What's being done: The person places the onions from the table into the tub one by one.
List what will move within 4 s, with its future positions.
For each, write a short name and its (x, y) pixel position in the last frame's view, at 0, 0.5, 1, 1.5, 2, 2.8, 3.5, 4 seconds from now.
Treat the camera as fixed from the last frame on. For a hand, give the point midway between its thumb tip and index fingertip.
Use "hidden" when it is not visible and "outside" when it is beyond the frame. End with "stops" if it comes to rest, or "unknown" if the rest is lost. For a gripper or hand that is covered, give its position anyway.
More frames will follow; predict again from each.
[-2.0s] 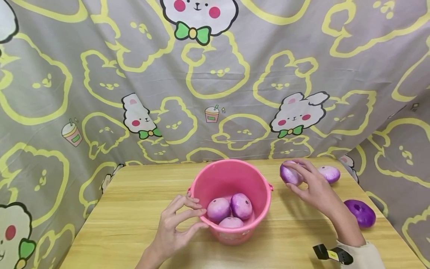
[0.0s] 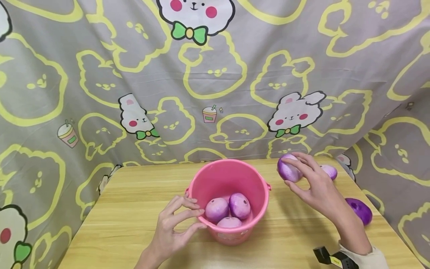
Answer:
purple and white onion: (290, 168) (288, 168) (286, 168) (286, 168) (285, 168) (283, 168) (279, 170) (275, 173)
right hand: (286, 172) (284, 173) (283, 174) (283, 175) (283, 176) (282, 175) (278, 178) (273, 181)

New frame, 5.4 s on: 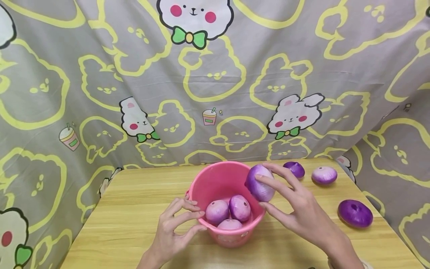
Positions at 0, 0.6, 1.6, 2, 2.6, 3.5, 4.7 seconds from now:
purple and white onion: (261, 183) (256, 188) (247, 194) (244, 197) (240, 201) (224, 193) (224, 193)
right hand: (260, 193) (256, 197) (247, 204) (245, 207) (240, 210) (241, 210) (269, 190)

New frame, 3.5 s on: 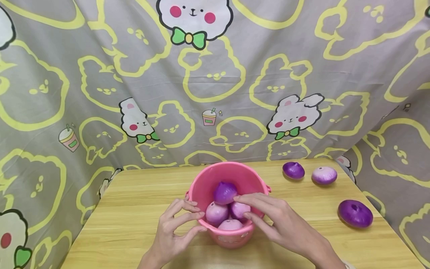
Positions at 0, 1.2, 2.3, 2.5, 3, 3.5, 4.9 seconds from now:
right hand: (241, 210) (269, 191) (293, 193) (299, 195) (308, 200) (321, 203) (342, 215)

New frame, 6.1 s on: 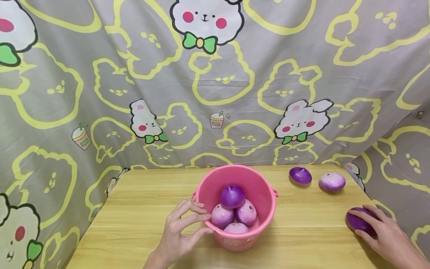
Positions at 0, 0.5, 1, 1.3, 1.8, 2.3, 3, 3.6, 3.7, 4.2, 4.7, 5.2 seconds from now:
large dark purple onion: (362, 222) (365, 223) (363, 223) (364, 221) (368, 218) (365, 216) (370, 211) (364, 206) (363, 205) hidden (373, 191) (357, 184)
right hand: (357, 224) (357, 225) (355, 224) (355, 223) (353, 219) (349, 214) (343, 208) (335, 203) (333, 202) (329, 197) (324, 191) (314, 186)

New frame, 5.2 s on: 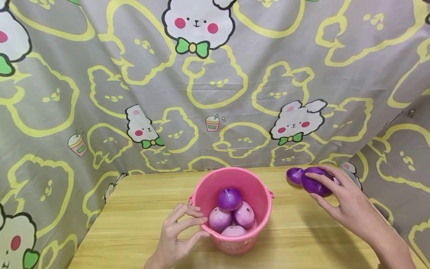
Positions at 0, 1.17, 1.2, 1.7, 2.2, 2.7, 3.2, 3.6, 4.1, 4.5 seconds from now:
large dark purple onion: (318, 182) (311, 179) (311, 179) (308, 180) (306, 181) (302, 182) (298, 183) (294, 184) (290, 186) (286, 187)
right hand: (308, 186) (303, 184) (302, 184) (301, 186) (299, 188) (298, 190) (295, 192) (291, 194) (287, 197) (284, 198)

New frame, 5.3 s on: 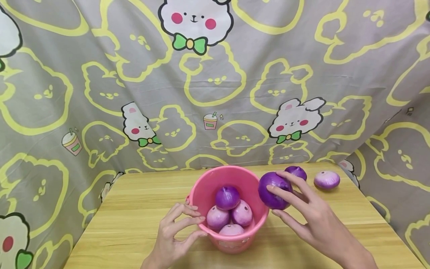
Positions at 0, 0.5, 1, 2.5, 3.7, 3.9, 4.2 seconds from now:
large dark purple onion: (275, 191) (271, 194) (267, 196) (247, 203) (232, 207) (225, 223) (225, 223)
right hand: (274, 202) (271, 206) (267, 209) (246, 212) (232, 217) stops

